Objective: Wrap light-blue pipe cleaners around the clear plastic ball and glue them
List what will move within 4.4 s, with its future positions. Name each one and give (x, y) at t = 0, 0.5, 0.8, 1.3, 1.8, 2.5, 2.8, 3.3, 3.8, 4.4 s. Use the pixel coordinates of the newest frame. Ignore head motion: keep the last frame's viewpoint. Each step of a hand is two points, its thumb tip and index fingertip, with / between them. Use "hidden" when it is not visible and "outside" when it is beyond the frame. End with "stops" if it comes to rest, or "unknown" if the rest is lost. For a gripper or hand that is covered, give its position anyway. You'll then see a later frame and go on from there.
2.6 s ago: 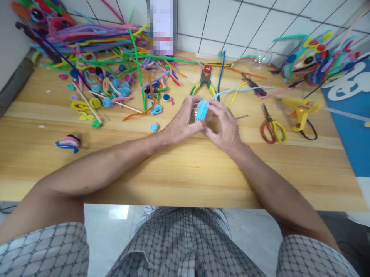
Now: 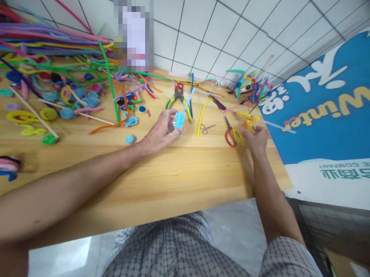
yellow hot glue gun: (250, 120) (241, 106) (218, 118) (211, 117) (210, 118) stops
right hand: (240, 127)/(248, 128) (229, 116)/(233, 115) (204, 125)/(211, 127) (201, 124)/(207, 125) (201, 126)/(206, 129) (203, 126)/(208, 129) (201, 128)/(207, 132) (202, 128)/(204, 127) (202, 128)/(204, 126) (203, 128)/(208, 130)

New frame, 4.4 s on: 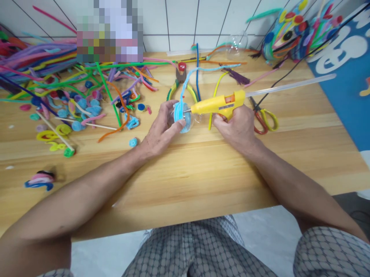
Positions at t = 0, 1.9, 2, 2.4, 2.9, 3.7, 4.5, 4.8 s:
yellow hot glue gun: (223, 103) hidden hidden (286, 91) stops
left hand: (185, 122)/(180, 105) (186, 123)/(180, 104) (187, 124)/(181, 104) (187, 125)/(182, 103) (188, 125)/(185, 103) (188, 126)/(186, 102) stops

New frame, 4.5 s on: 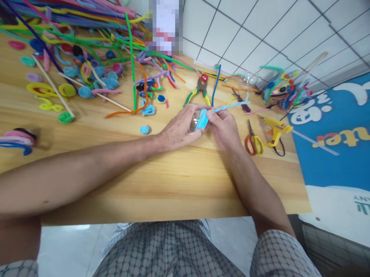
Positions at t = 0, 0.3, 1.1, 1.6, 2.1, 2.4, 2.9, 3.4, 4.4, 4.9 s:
left hand: (200, 131)/(208, 110) (199, 131)/(209, 110) (203, 129)/(205, 112) (199, 127)/(200, 109) (202, 128)/(200, 110) (203, 130)/(200, 111) (200, 131)/(203, 113) (199, 130)/(204, 113) (205, 127)/(203, 113) (202, 110)/(195, 108)
right hand: (205, 110)/(206, 112) (205, 110)/(206, 113) (206, 112)/(206, 112) (212, 116)/(212, 115) (209, 125)/(204, 116) (210, 125)/(204, 113) (209, 118)/(209, 115) (206, 117)/(208, 115) (205, 114)/(204, 115) (210, 113)/(206, 112)

